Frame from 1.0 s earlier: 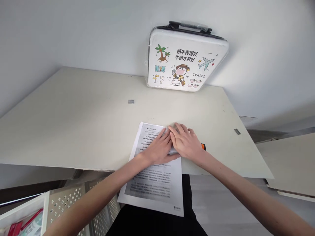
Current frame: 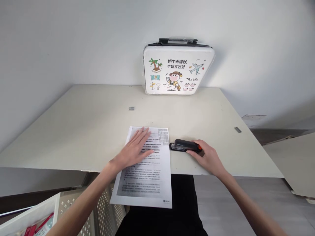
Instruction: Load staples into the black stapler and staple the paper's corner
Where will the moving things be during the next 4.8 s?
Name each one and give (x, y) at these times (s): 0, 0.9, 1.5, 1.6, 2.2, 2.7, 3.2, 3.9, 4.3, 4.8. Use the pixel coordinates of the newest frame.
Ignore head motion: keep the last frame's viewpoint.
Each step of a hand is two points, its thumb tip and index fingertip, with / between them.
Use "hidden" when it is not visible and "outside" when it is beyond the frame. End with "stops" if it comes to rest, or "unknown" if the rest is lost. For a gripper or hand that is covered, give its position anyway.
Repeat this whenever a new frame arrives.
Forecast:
printed paper sheets: (145, 165) (151, 156) (194, 128) (201, 125) (207, 124) stops
black stapler with orange button: (186, 146) (191, 143) (208, 150) (211, 151) (185, 147) (163, 142) (162, 142) (161, 148) (158, 154) (158, 150)
left hand: (152, 152)/(153, 131) (137, 165)/(140, 142) (186, 135)/(181, 120) (195, 131)/(189, 117) (157, 133)/(159, 127) (142, 138)/(143, 132) (135, 135)/(135, 131) (135, 138)/(144, 134) (137, 138)/(142, 133) (127, 138)/(132, 138)
right hand: (188, 150)/(190, 145) (194, 146)/(196, 143) (214, 154)/(215, 149) (218, 155)/(218, 150) (190, 150)/(190, 146) (172, 141)/(167, 139) (176, 138)/(170, 135) (176, 152)/(166, 148) (165, 160)/(156, 162) (174, 154)/(159, 152)

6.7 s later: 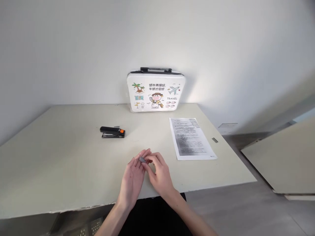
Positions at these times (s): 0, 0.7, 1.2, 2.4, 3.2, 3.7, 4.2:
printed paper sheets: (190, 138) (190, 138) (190, 138) (190, 138) (190, 137) (187, 141) (184, 145)
strip of staples: (142, 160) (220, 143) stops
left hand: (136, 157)/(146, 151) (132, 162)/(133, 162) stops
right hand: (147, 163)/(144, 162) (220, 144)/(222, 145) (186, 158)/(186, 164) (197, 152)/(196, 152) (193, 141)/(195, 132) unknown

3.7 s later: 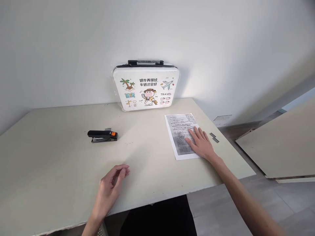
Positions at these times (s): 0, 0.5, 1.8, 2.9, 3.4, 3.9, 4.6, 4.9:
printed paper sheets: (184, 140) (181, 144) (128, 187) (91, 191) (92, 191) (92, 191) stops
left hand: (125, 170)/(128, 170) (125, 171)/(128, 170) (123, 180)/(122, 163) (80, 175)/(80, 160) (86, 166)/(81, 154) (83, 164)/(79, 155) (80, 168)/(78, 156) (79, 167)/(78, 155)

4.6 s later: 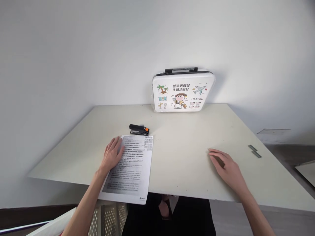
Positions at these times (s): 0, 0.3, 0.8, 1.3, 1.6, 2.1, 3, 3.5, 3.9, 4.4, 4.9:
black stapler with orange button: (139, 130) (139, 130) (139, 130) (139, 130) (139, 130) (150, 130) (195, 159) stops
strip of staples: (142, 125) (142, 125) (142, 125) (142, 125) (142, 125) (142, 125) (142, 125) (142, 125) (142, 125) (142, 125) (159, 141)
left hand: (123, 147)/(122, 138) (123, 147)/(121, 138) (122, 148)/(124, 139) (124, 146)/(124, 137) (134, 132)/(137, 123) (146, 131)/(147, 127) (188, 163)/(188, 156) (177, 160)/(176, 158) (148, 134)/(148, 131) (143, 127)/(141, 128) (160, 139)/(160, 142)
right hand: (212, 159)/(208, 156) (213, 159)/(208, 156) (213, 159)/(208, 157) (212, 159)/(208, 157) (212, 159)/(208, 157) (211, 159)/(207, 157) (209, 155)/(204, 156) (200, 165)/(201, 155) stops

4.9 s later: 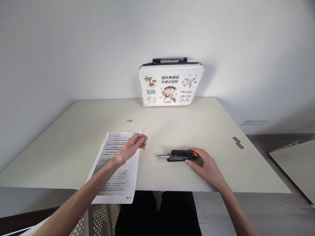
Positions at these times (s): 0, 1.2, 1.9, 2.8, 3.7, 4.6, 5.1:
printed paper sheets: (116, 165) (116, 165) (116, 165) (118, 165) (149, 177) (153, 179) (155, 179)
strip of staples: (146, 139) (163, 156) hidden hidden hidden hidden hidden
left hand: (145, 137)/(147, 140) (165, 159)/(165, 156) (173, 157)/(172, 152) (121, 202)/(127, 173) (141, 215)/(162, 196) (175, 168)/(174, 147) (176, 167)/(176, 147)
right hand: (188, 159)/(188, 152) (189, 159)/(189, 151) (191, 159)/(189, 153) (190, 160)/(190, 155) (189, 162)/(191, 155) (169, 138)/(167, 140) (169, 139)/(166, 140)

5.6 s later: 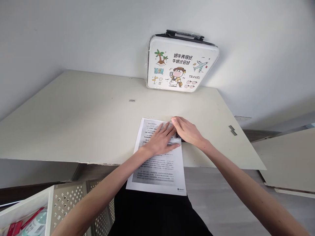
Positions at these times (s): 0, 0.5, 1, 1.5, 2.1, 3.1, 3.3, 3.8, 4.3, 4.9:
printed paper sheets: (158, 155) (158, 155) (157, 155) (150, 154) (147, 151) (202, 119) stops
black stapler with orange button: (185, 137) (186, 137) (188, 136) (187, 136) (194, 132) (204, 139) (185, 139) (170, 141) stops
left hand: (181, 146)/(179, 129) (180, 145)/(179, 126) (180, 145)/(175, 124) (171, 142)/(168, 124) (133, 159)/(139, 140) (183, 124)/(183, 115) (162, 132)/(164, 123) (152, 131)/(156, 128) (144, 130)/(148, 130) (142, 129)/(147, 130)
right hand: (175, 119)/(170, 123) (173, 123)/(169, 122) (170, 124)/(168, 120) (185, 130)/(180, 131) (199, 136)/(198, 132) (210, 144)/(210, 139) (191, 143)/(189, 139) (179, 142)/(174, 137) (185, 139)/(175, 138) (175, 147)/(176, 142)

